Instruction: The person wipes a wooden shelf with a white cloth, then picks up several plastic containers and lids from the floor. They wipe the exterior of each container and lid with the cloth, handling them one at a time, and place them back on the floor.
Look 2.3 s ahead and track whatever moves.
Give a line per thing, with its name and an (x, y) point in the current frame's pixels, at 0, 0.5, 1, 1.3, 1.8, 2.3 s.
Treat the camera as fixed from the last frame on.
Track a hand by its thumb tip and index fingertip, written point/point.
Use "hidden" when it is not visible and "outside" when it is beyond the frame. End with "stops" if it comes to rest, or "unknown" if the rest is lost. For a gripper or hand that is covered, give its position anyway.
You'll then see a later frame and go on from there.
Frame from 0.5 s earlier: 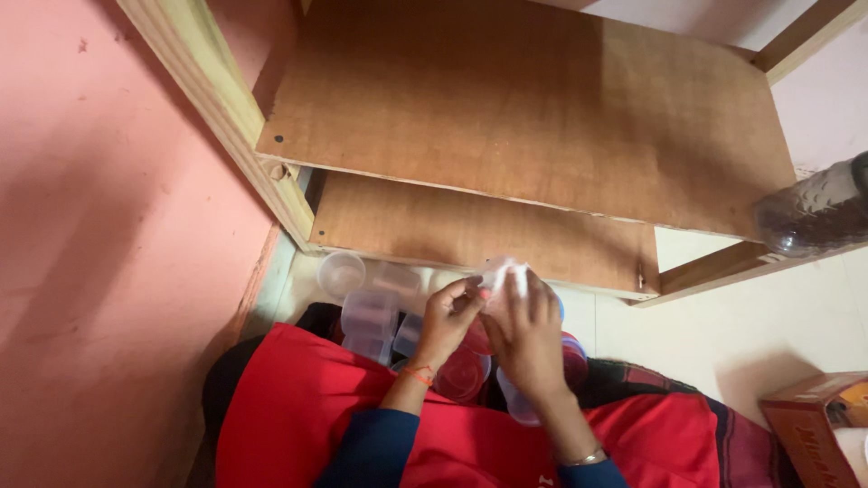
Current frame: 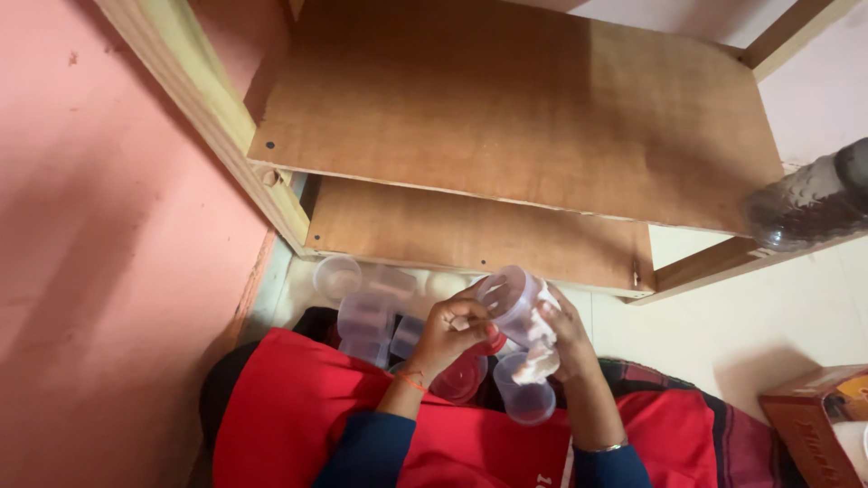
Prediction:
clear plastic container: (514, 304) (499, 296) (508, 321) (472, 293) (467, 319) (472, 314)
white cloth: (540, 342) (525, 350) (568, 295) (470, 324) (463, 380) (478, 326)
left hand: (492, 330)/(491, 326) (511, 335)/(487, 279) (515, 345)/(495, 285) (456, 280)/(453, 257) (466, 299)/(471, 277) (466, 296)/(475, 270)
right hand: (541, 302)/(524, 280) (539, 293)/(515, 300) (566, 295)/(584, 267) (472, 344)/(470, 305) (452, 372)/(447, 331) (468, 359)/(450, 324)

